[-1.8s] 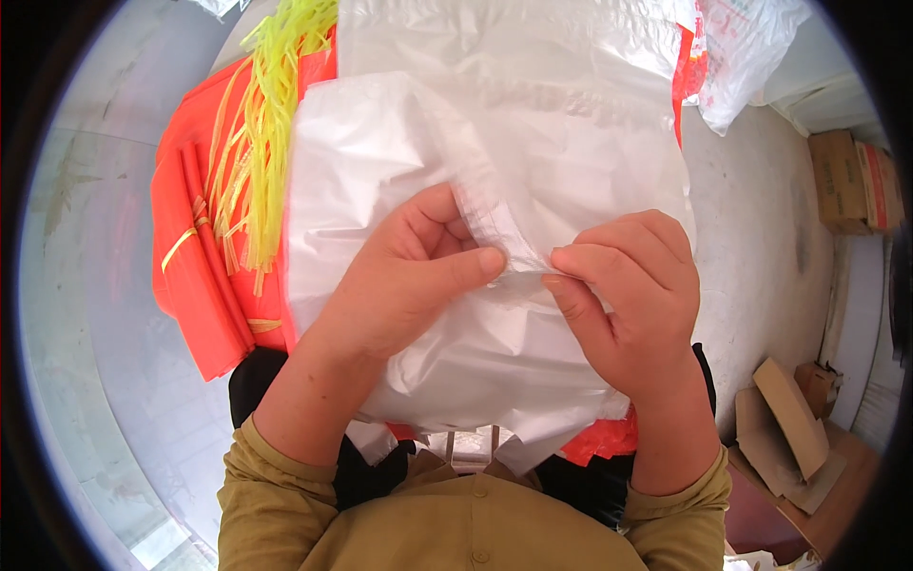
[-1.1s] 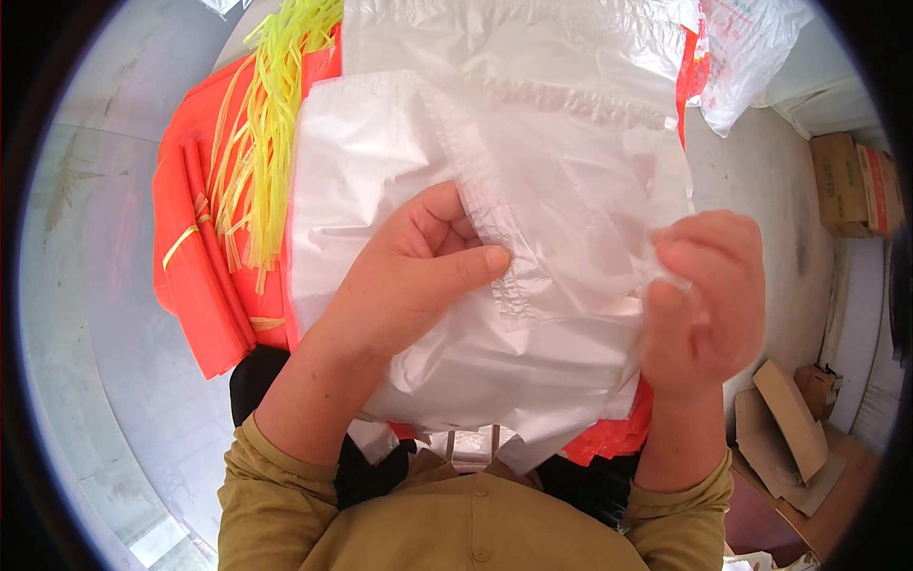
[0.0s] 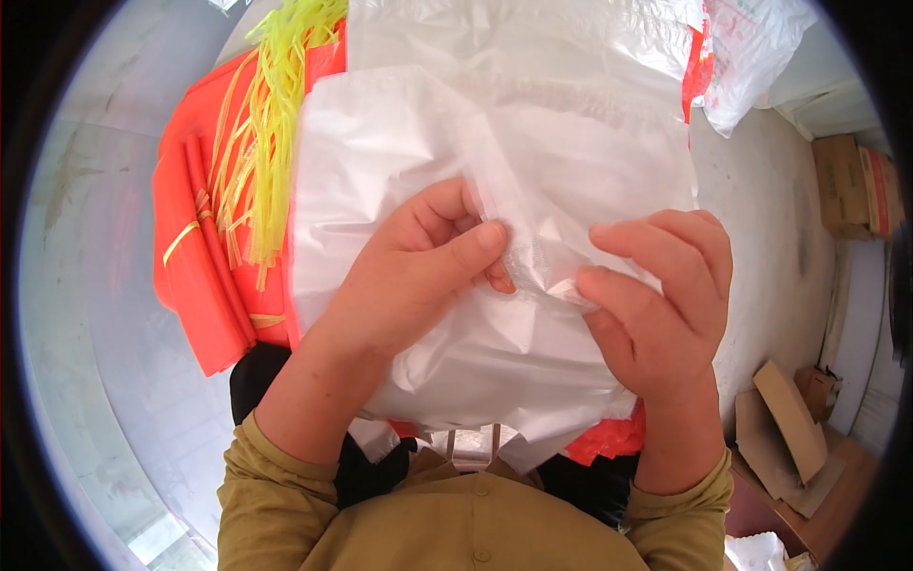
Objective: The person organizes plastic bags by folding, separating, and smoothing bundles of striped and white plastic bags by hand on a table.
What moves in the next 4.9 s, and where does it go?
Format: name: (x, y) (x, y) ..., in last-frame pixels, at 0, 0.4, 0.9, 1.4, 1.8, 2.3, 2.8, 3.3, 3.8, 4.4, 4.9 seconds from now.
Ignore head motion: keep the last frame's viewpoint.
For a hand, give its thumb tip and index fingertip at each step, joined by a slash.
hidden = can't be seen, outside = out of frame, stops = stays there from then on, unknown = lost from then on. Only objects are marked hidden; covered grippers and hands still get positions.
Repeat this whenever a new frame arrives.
left hand: (489, 228)/(515, 204) (482, 214)/(508, 209) (482, 216)/(500, 214) (481, 205)/(495, 232) (482, 210)/(505, 221) (488, 224)/(519, 198) (479, 227)/(517, 203) (480, 234)/(511, 208) (478, 233)/(511, 210) (470, 231)/(506, 212) (471, 229)/(504, 211)
right hand: (584, 294)/(589, 277) (599, 269)/(618, 259) (608, 277)/(623, 265) (706, 215)/(721, 199) (572, 273)/(575, 237) (652, 191)/(672, 142) (643, 168)/(657, 124) (658, 169)/(658, 130) (655, 171)/(654, 116) (640, 157)/(665, 89) (634, 150)/(657, 78)

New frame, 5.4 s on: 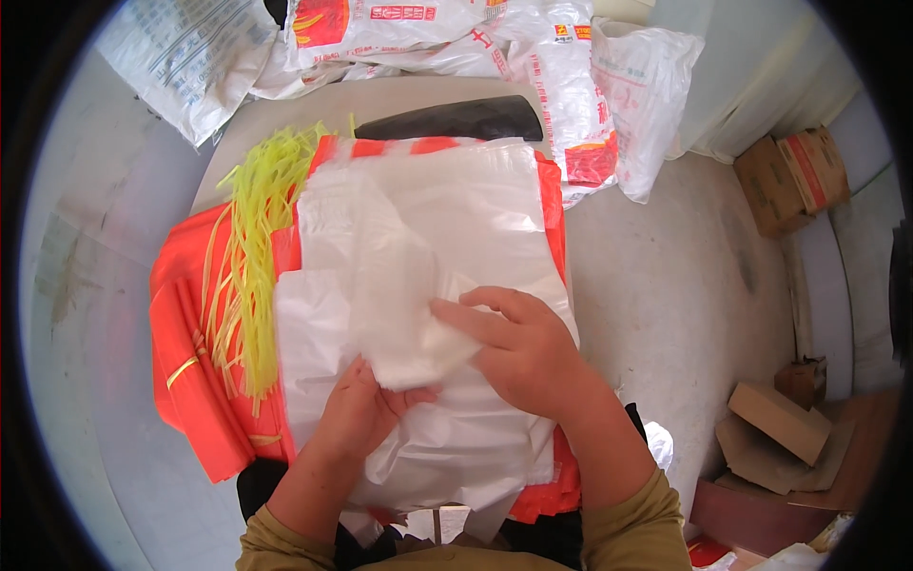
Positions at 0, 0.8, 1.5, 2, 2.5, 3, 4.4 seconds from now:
white plastic bag stack with crimped edges: (399, 250) (391, 272) (402, 275) (396, 261) (393, 272) (407, 247) (411, 191)
left hand: (375, 350)/(412, 336) (392, 360)/(408, 339) (390, 360)/(406, 335) (387, 360)/(402, 337) (377, 360)/(410, 339) (368, 352)/(410, 338) (332, 351)/(421, 338)
right hand: (475, 353)/(455, 330) (483, 397)/(486, 396) (541, 268)/(559, 221) (523, 338)/(493, 322) (518, 353)/(496, 359) (537, 337)/(497, 301) (516, 315)/(519, 277)

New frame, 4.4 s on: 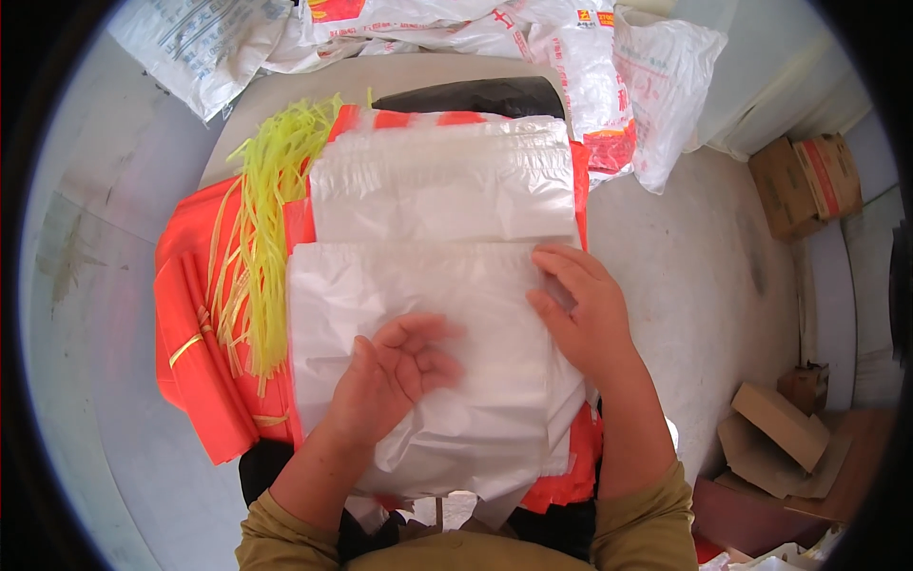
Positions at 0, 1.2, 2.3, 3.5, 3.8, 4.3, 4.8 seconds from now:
white plastic bag bundle: (428, 368) (449, 336) (459, 314) (459, 332) stops
left hand: (347, 329)/(440, 318) (444, 444)/(453, 376) (401, 354)/(404, 306) (411, 342)/(413, 288) (413, 341)/(415, 288) unknown
right hand: (539, 298)/(544, 259) (554, 267)/(545, 244) (543, 278)/(536, 236) (493, 352)/(482, 293) (509, 336)/(501, 280) (522, 317)/(520, 261) (529, 297)/(530, 247)

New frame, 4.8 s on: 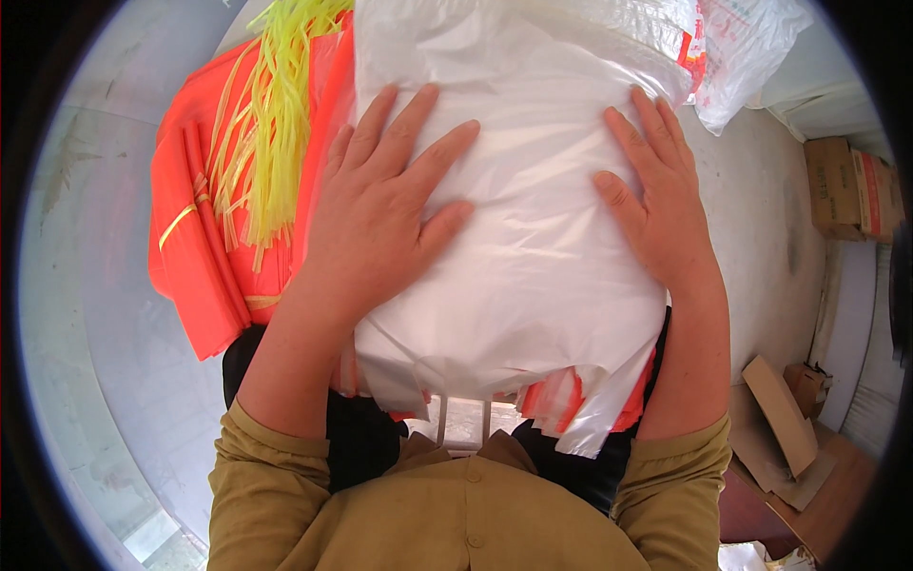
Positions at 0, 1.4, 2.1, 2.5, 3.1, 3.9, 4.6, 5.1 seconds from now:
white plastic bag bundle: (505, 210) (509, 212) (509, 212) (509, 212) (509, 212) (520, 214) (518, 216) (517, 224)

